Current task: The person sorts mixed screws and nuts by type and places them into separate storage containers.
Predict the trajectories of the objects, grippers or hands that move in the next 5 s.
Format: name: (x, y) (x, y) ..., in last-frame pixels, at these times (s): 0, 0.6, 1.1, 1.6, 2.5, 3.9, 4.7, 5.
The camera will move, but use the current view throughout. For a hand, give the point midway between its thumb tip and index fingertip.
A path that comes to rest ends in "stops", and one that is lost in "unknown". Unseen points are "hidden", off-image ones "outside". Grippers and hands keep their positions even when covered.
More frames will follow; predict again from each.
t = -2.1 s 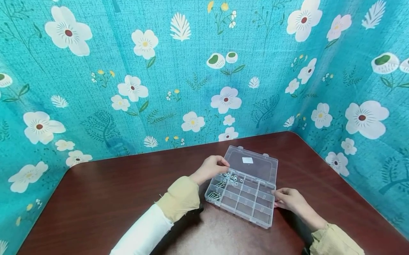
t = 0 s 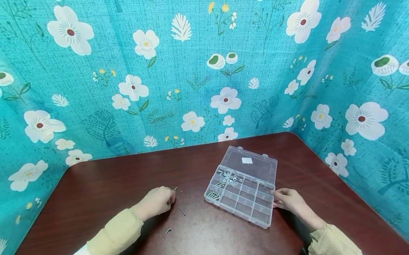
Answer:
small metal nut: hidden hidden hidden (175, 205) (205, 185) (226, 168) hidden hidden
left hand: (173, 204) (172, 207) (174, 206) (175, 206) (207, 187) (230, 169) (223, 176) (232, 175)

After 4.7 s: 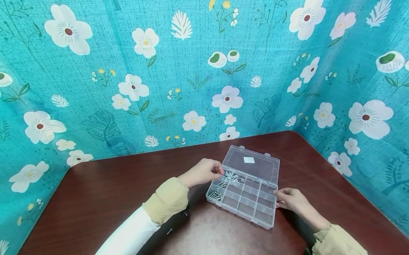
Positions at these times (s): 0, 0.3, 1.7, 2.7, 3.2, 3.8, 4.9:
left hand: (225, 176) (234, 175) (247, 176) (248, 176) (246, 177) (240, 177) (223, 199)

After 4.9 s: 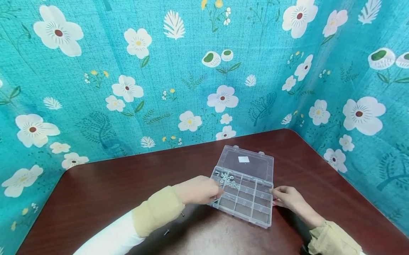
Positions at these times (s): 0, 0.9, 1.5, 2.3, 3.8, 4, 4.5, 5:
long silver screw: (183, 214) (188, 210) (208, 207) (229, 177) (230, 188) stops
long silver screw: (161, 196) (161, 196) (161, 196) (161, 196) (161, 196) (161, 196) (162, 197) (175, 196)
left hand: (219, 198) (186, 211) (203, 215) (232, 178) (179, 187) (169, 191) (162, 197) (175, 198)

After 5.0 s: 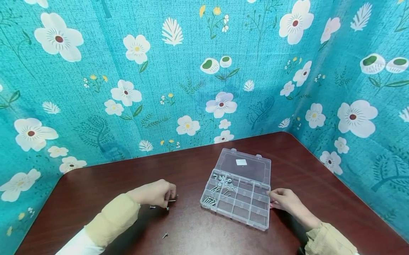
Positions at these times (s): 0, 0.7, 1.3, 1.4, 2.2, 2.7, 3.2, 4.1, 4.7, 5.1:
long silver screw: (171, 200) (212, 189) (225, 189) (227, 191) (227, 191) hidden hidden hidden hidden hidden
short silver screw: hidden hidden hidden hidden hidden (173, 193) (175, 193) (213, 199) (225, 199) (230, 209)
left hand: (172, 203) (214, 193) (228, 188) (226, 186) (185, 186) (176, 195) (178, 196) (216, 202) (226, 200) (211, 208)

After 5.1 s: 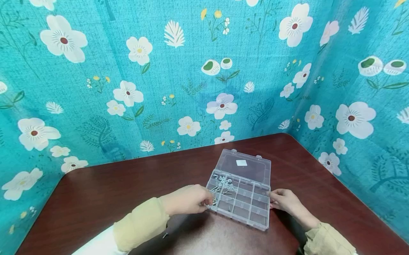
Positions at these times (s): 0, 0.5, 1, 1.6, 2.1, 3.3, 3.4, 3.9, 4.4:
short silver screw: (165, 235) (165, 235) (169, 232) (184, 237) (213, 214) (225, 206) stops
left hand: (212, 208) (187, 226) (171, 234) (185, 240) (214, 216) (217, 194) (211, 193) (180, 199) (171, 209)

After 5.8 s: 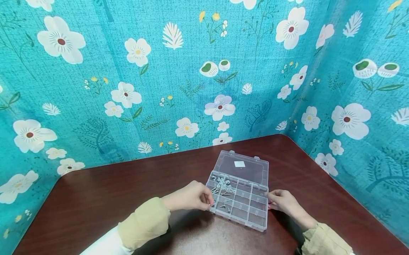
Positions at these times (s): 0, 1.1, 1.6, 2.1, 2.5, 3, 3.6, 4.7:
short silver screw: (212, 206) (227, 209) hidden hidden hidden hidden hidden hidden
short silver screw: hidden hidden (161, 205) (163, 201) (169, 205) (192, 211) (224, 200) (224, 206)
left hand: (214, 208) (194, 190) (172, 196) (168, 205) (169, 212) (194, 214) (226, 201) (166, 204)

